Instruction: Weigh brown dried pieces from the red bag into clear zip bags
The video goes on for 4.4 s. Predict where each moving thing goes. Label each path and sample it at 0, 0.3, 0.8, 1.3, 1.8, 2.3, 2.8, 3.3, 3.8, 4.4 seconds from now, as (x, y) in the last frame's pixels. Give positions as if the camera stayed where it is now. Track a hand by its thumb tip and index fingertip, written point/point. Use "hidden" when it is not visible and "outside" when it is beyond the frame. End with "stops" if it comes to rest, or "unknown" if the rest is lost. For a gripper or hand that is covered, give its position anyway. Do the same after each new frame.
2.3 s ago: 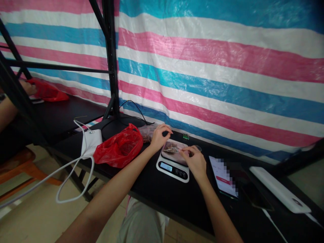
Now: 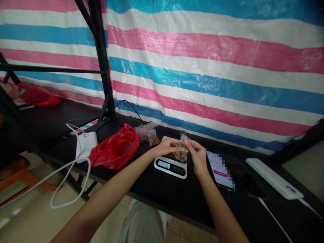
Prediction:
small clear zip bag: (182, 149) (181, 148) (181, 149) (188, 148) (185, 152) (178, 147) (175, 147) (176, 147) stops
left hand: (184, 151)/(186, 148) (184, 150)/(185, 148) (184, 149)/(185, 147) (185, 145)/(186, 144) (184, 146)/(183, 150) (177, 137)/(177, 140) (172, 136)/(174, 138) (172, 136)/(173, 140) (171, 135)/(173, 136) (175, 137)/(175, 137)
right hand: (185, 142)/(184, 140) (186, 142)/(185, 139) (184, 142)/(186, 138) (191, 140)/(191, 138) (191, 141)/(191, 137) (186, 142)/(185, 142) stops

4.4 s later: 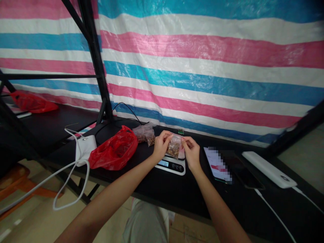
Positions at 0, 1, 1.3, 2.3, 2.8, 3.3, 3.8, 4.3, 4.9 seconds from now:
left hand: (172, 135)/(172, 135) (175, 137)/(174, 138) (175, 138)/(174, 140) (176, 140)/(177, 140) (171, 136)/(173, 139) (164, 135)/(166, 138) (158, 132)/(153, 122) (158, 132)/(159, 124) (154, 134)/(159, 131)
right hand: (181, 139)/(181, 140) (179, 140)/(179, 142) (178, 141)/(177, 141) (179, 141)/(179, 143) (180, 140)/(178, 144) (186, 142)/(182, 145) (195, 138)/(196, 135) (198, 139)/(202, 136) (190, 144)/(192, 137)

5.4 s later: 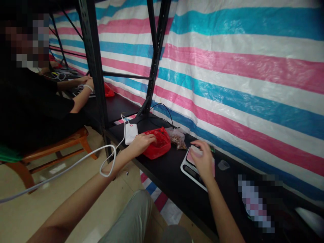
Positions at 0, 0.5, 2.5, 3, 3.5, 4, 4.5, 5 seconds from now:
small clear zip bag: (179, 139) (179, 139) (179, 139) (179, 139) (179, 139) (179, 139) (186, 136) (198, 136)
red plastic bag: (156, 143) (149, 147) (157, 144) (155, 149) (156, 149) (162, 139) (162, 139) (161, 144)
left hand: (154, 142)/(157, 144) (137, 150)/(140, 145) (148, 140)/(154, 138) (137, 147)/(151, 145) (156, 148)/(160, 144) (159, 175)/(164, 175) (153, 154)/(155, 154) (153, 148)/(162, 144)
right hand: (191, 149)/(190, 145) (159, 153)/(158, 141) (170, 157)/(161, 141) (172, 161)/(162, 144) (165, 150)/(160, 147) (181, 146)/(179, 135) (188, 140)/(188, 136) (199, 142)/(199, 137)

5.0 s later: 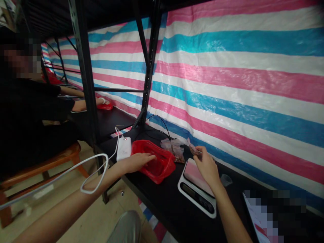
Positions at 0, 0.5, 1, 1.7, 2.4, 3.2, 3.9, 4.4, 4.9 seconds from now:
small clear zip bag: (194, 150) (203, 155) (215, 154) (206, 161) (203, 163) (201, 162) (206, 161) (206, 159) (161, 141)
left hand: (146, 165)/(157, 160) (153, 167)/(161, 158) (205, 156)/(195, 160) (211, 162)/(208, 165) (206, 164)/(207, 169) (205, 164)/(201, 167) (201, 157)/(198, 162) (200, 154)/(195, 160) (150, 136)/(150, 140)
right hand: (195, 155)/(195, 150) (203, 161)/(204, 154) (220, 153)/(210, 150) (209, 156)/(209, 159) (206, 163)/(208, 167) (202, 162)/(204, 165) (205, 159)/(206, 162) (212, 154)/(206, 149) (170, 144)/(168, 141)

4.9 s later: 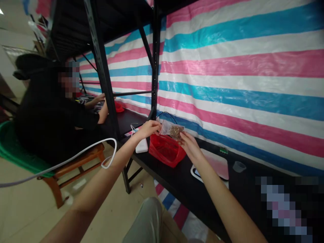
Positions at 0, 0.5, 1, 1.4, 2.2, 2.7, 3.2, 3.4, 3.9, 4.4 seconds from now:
small clear zip bag: (171, 130) (170, 136) (164, 139) (165, 139) (167, 134) (166, 134) (167, 130) (168, 130) (212, 126) (221, 145)
left hand: (162, 127)/(162, 132) (159, 135)/(159, 136) (163, 134)/(164, 134) (164, 133)/(164, 134) (164, 128)/(163, 129) (164, 134)/(165, 128) (160, 134)/(159, 135) (161, 135)/(161, 137) (202, 132)/(202, 139) (225, 138)/(224, 141)
right hand: (180, 133)/(177, 132) (175, 132)/(175, 132) (169, 135)/(167, 133) (173, 136)/(172, 138) (174, 130)/(173, 131) (172, 134)/(171, 135) (170, 138)/(172, 129) (171, 137)/(171, 137) (212, 136)/(209, 135) (225, 155)/(223, 162)

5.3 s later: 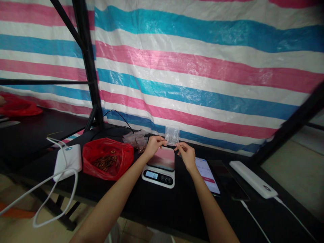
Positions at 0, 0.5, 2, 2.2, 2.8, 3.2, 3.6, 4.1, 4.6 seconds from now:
small clear zip bag: (172, 136) (172, 137) (174, 138) (173, 137) (173, 139) (169, 142) (177, 157) (173, 159) (173, 157)
left hand: (168, 141)/(166, 143) (165, 140)/(165, 144) (172, 147)/(171, 148) (173, 146)/(172, 148) (175, 147)/(174, 150) (170, 139)/(172, 143) (181, 156)/(183, 155) (181, 157)/(180, 157) (181, 158)/(178, 157)

